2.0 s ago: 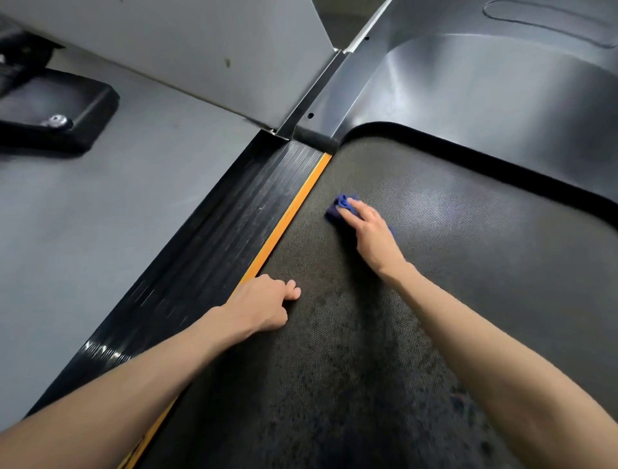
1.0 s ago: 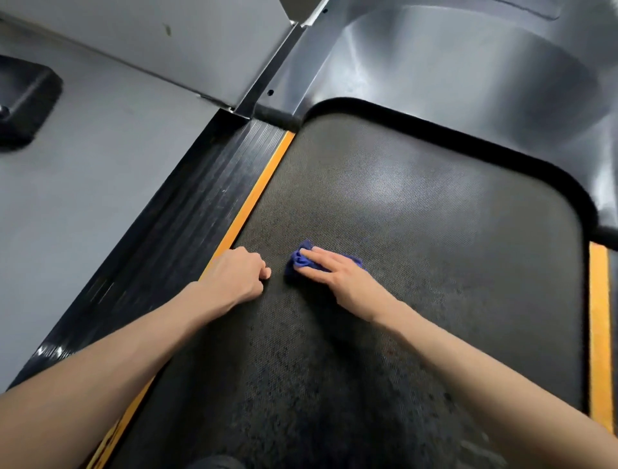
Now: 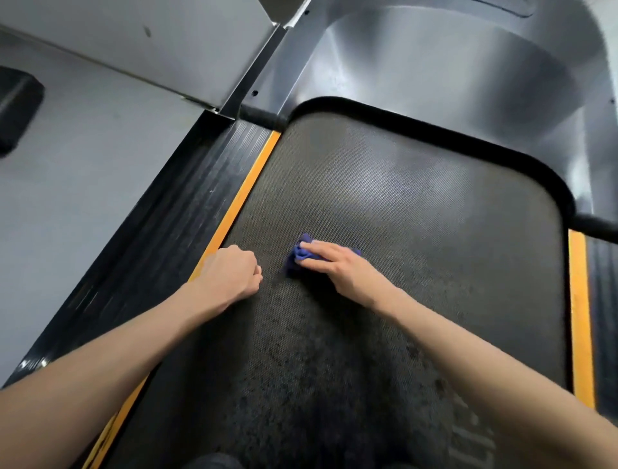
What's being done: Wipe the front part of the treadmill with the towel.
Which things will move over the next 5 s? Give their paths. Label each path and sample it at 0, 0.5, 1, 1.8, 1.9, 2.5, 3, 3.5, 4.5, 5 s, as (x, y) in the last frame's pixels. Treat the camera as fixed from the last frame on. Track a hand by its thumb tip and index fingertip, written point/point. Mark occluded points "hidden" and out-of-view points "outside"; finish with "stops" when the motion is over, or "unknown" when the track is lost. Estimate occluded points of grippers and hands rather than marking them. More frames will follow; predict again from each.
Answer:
blue towel: (307, 254) (314, 253) (304, 276) (434, 214) (452, 221) (438, 235) (450, 206) (475, 213) (362, 255) (479, 247)
left hand: (263, 265)/(249, 271) (260, 263)/(253, 266) (259, 265)/(255, 268) (302, 257)/(301, 253) (311, 267)/(316, 254) (310, 264)/(306, 261) (318, 254)/(306, 256) stops
right hand: (330, 269)/(303, 259) (340, 267)/(314, 257) (326, 300)/(298, 286) (441, 248)/(433, 213) (448, 251)/(446, 216) (431, 267)/(426, 231) (453, 238)/(445, 208) (470, 239)/(469, 210) (354, 272)/(358, 260) (480, 265)/(502, 237)

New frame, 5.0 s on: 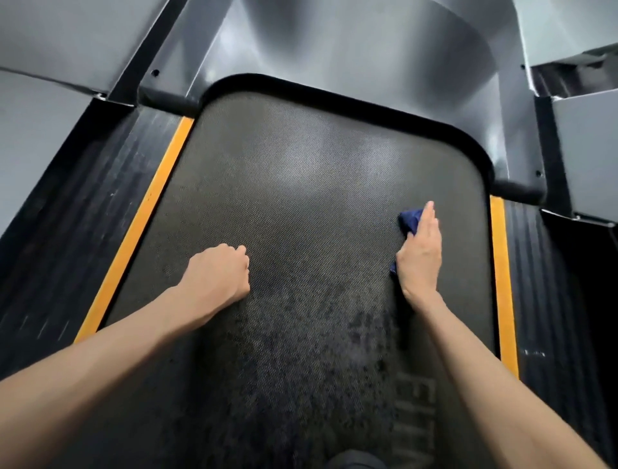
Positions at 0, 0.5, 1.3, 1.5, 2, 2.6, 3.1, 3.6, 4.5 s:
blue towel: (411, 222) (374, 236) (411, 228) (304, 282) (395, 239) (403, 234) (390, 234) (367, 233) (318, 245)
left hand: (248, 256)/(239, 253) (242, 260)/(240, 252) (246, 256)/(240, 253) (246, 257)/(238, 257) (246, 258)/(235, 264) (247, 259)/(239, 263) (239, 266)/(242, 257) (231, 271)/(241, 258) (233, 265)/(244, 258)
right hand: (413, 241)/(432, 210) (385, 246)/(384, 221) (417, 241)/(425, 218) (293, 288)/(278, 253) (395, 248)/(388, 222) (392, 243)/(388, 223) (387, 240)/(385, 236) (360, 240)/(362, 240) (297, 244)/(294, 238)

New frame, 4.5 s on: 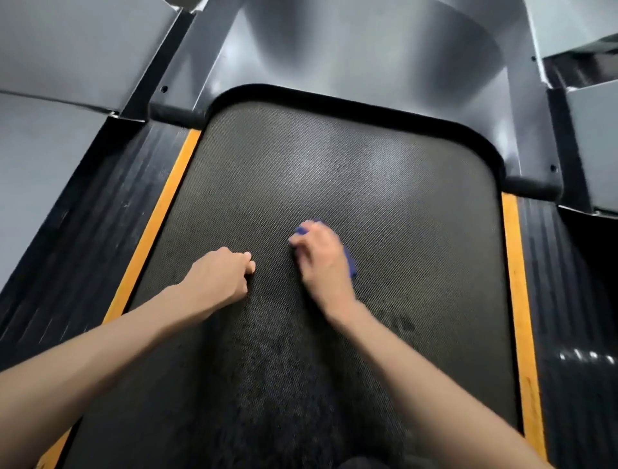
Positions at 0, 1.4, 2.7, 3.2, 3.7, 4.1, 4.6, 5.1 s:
blue towel: (323, 249) (419, 263) (349, 307) (369, 281) (415, 255) (423, 212) (337, 199) (318, 286)
left hand: (240, 271)/(251, 263) (308, 270)/(326, 264) (294, 280)/(326, 265) (288, 293)/(324, 265) (240, 283)/(266, 269) (216, 295)/(248, 268) (237, 269)/(265, 249) (255, 281)/(277, 272)
right hand: (303, 248)/(299, 242) (419, 280)/(408, 269) (345, 325)/(331, 309) (357, 290)/(348, 267) (397, 259)/(403, 240) (430, 225)/(425, 202) (341, 215)/(330, 202) (327, 305)/(305, 283)

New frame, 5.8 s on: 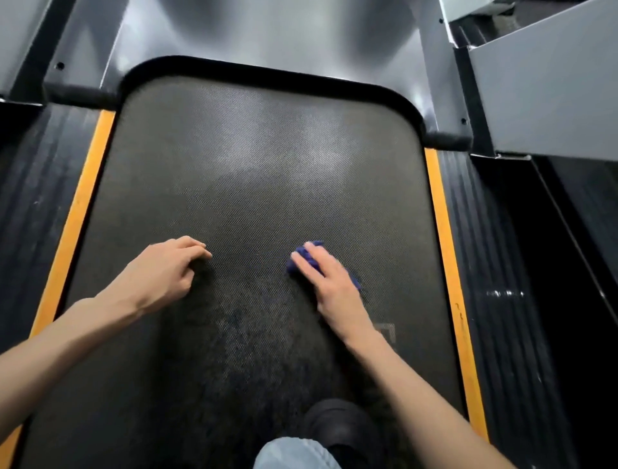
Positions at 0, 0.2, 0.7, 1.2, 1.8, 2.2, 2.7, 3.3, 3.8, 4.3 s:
blue towel: (310, 258) (407, 243) (312, 249) (284, 263) (260, 249) (278, 152) (311, 128) (268, 118) (129, 278) (109, 283)
left hand: (184, 268)/(206, 258) (174, 273)/(203, 258) (165, 285)/(192, 269) (173, 274)/(191, 266) (171, 267)/(188, 267) (108, 275)/(149, 262) (93, 286)/(139, 269) (104, 269)/(144, 256) (91, 330)/(113, 333) (83, 394)/(111, 362)
right hand: (317, 280)/(298, 254) (408, 253)/(410, 232) (304, 259)/(298, 245) (286, 278)/(270, 260) (263, 264)/(244, 248) (271, 163)/(276, 140) (303, 141)/(313, 114) (270, 137)/(262, 111) (157, 287)/(106, 296) (132, 300)/(80, 297)

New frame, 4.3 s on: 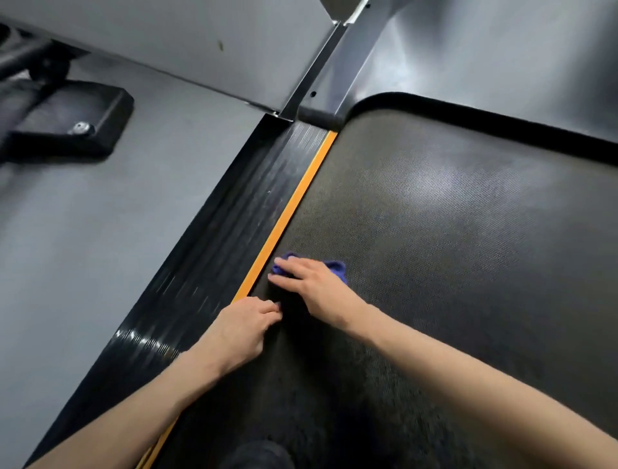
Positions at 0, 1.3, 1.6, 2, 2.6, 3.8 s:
blue towel: (294, 269) (350, 239) (356, 236) (371, 242) (390, 228) (398, 200)
left hand: (255, 350)/(277, 334) (269, 319)/(280, 320) (271, 316)/(280, 322) (266, 315)/(276, 321) (267, 312)/(274, 320) (272, 317)/(280, 318)
right hand: (304, 290)/(274, 272) (359, 250)/(342, 244) (365, 257)/(350, 235) (382, 258)/(367, 238) (395, 246)/(386, 222) (399, 208)/(404, 184)

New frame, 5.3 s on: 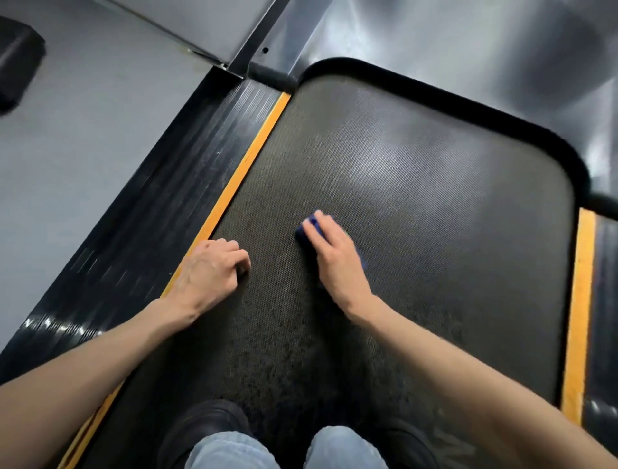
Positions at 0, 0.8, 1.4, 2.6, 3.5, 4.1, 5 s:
blue towel: (314, 228) (484, 332) (343, 323) (255, 299) (228, 288) (258, 288) (264, 283)
left hand: (229, 265)/(245, 271) (352, 268)/(373, 249) (306, 268)/(335, 242) (196, 357)/(218, 322) (201, 337)/(215, 307) (222, 342)/(215, 314) (218, 339)/(216, 317)
right hand: (324, 251)/(310, 222) (493, 347)/(488, 312) (351, 349)/(330, 317) (259, 315)/(235, 295) (225, 304)/(210, 294) (273, 308)/(250, 292) (267, 296)/(254, 280)

